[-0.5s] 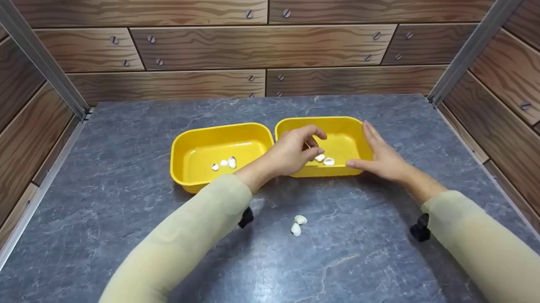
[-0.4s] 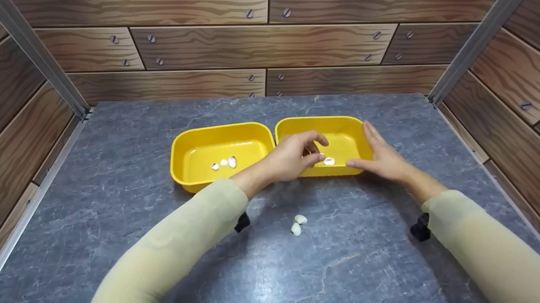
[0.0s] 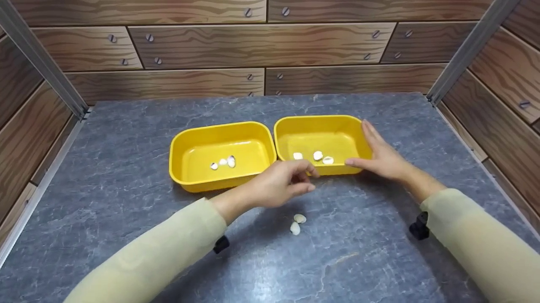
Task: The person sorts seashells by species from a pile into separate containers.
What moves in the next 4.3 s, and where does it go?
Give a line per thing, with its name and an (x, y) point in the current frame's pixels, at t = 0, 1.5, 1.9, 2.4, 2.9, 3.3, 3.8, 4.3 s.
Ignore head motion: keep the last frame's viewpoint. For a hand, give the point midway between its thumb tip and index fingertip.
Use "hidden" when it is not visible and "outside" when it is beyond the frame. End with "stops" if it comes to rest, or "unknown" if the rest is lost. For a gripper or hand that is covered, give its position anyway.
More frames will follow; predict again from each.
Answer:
white seashell: (295, 228) (295, 228) (295, 229) (293, 227) (296, 219) (306, 188) (310, 139) (308, 129)
left hand: (322, 188) (302, 231) (302, 231) (299, 231) (303, 223) (312, 193) (317, 146) (315, 135)

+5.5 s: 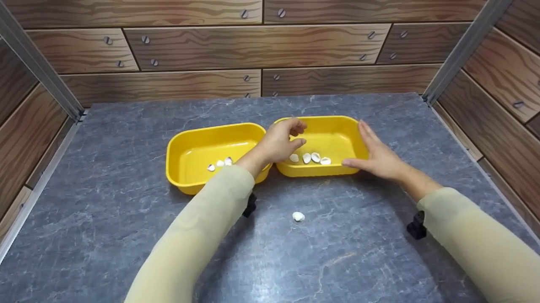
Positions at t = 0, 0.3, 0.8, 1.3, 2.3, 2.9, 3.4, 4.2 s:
left hand: (314, 139) (320, 140) (330, 172) (315, 202) (306, 220) stops

